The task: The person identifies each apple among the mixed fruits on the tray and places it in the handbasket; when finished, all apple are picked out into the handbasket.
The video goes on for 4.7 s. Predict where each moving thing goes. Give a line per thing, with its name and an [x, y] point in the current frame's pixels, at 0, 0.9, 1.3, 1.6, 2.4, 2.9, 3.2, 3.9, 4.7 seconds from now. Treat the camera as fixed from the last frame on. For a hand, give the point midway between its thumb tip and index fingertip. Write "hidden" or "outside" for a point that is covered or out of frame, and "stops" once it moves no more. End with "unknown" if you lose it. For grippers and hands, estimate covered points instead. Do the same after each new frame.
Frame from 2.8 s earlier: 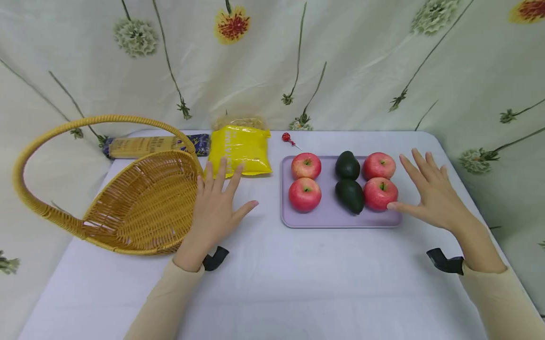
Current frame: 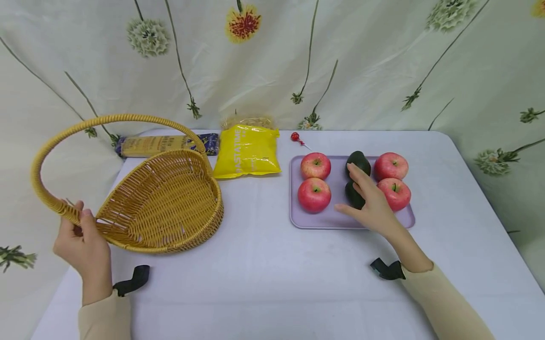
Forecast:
red apple: [314, 195] [314, 195] [314, 195] [314, 195] [313, 196] [280, 194] [223, 195] [147, 190] [155, 192]
right hand: [330, 185] [311, 191] [307, 192] [306, 192] [305, 193] [272, 193] [217, 193] [140, 187] [147, 189]

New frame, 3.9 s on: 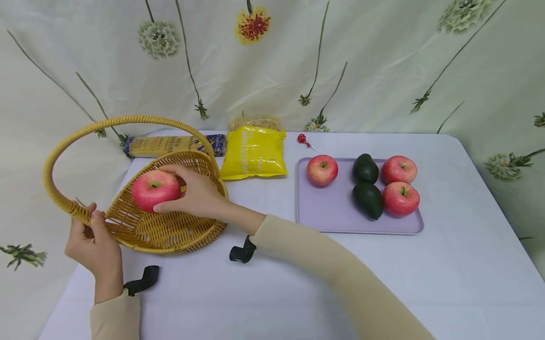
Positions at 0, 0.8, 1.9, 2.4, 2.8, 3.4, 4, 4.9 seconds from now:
right hand: [148, 187] [154, 189] [159, 191] [155, 189] [158, 193] [210, 195] [286, 172] [318, 159]

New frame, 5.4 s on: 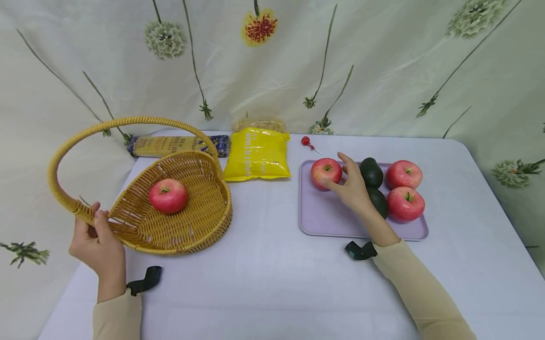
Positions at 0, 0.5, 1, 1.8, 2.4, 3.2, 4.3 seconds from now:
red apple: [326, 174] [326, 174] [326, 174] [309, 173] [225, 196] [175, 215] [160, 222]
right hand: [320, 167] [318, 169] [318, 170] [300, 170] [216, 193] [163, 210] [154, 215]

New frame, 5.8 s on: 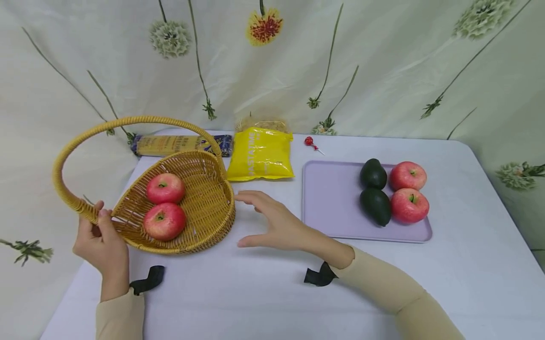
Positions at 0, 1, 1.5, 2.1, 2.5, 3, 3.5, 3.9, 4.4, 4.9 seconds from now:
red apple: [410, 206] [410, 206] [410, 206] [410, 206] [410, 206] [411, 206] [411, 205] [413, 205] [411, 194] [322, 192]
right hand: [226, 218] [383, 192] [410, 188] [412, 193] [408, 195] [403, 200] [401, 201] [405, 199] [403, 190] [314, 190]

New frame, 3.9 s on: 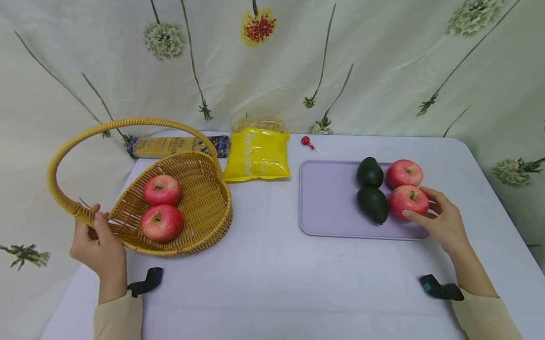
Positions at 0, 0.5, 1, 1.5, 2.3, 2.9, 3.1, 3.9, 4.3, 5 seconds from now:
red apple: [409, 203] [406, 192] [317, 191] [204, 195] [186, 176] [187, 176] [187, 177] [188, 179] stops
right hand: [401, 197] [399, 188] [309, 190] [196, 192] [176, 173] [177, 172] [177, 175] [176, 174] [168, 185] [216, 220]

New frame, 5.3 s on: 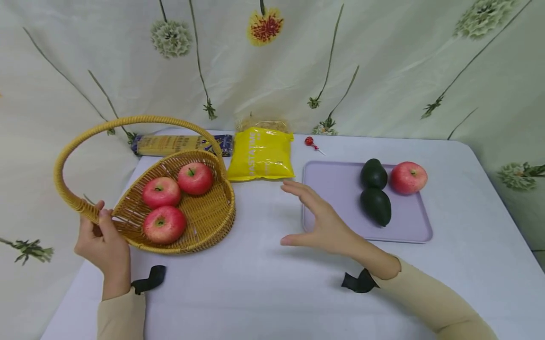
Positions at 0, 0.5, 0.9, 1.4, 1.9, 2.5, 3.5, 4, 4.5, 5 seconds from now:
red apple: [408, 178] [408, 178] [408, 178] [408, 178] [408, 178] [409, 178] [411, 178] [414, 172] [379, 171] [288, 177]
right hand: [271, 213] [354, 191] [406, 171] [421, 168] [411, 171] [405, 172] [405, 174] [408, 168] [373, 168] [282, 175]

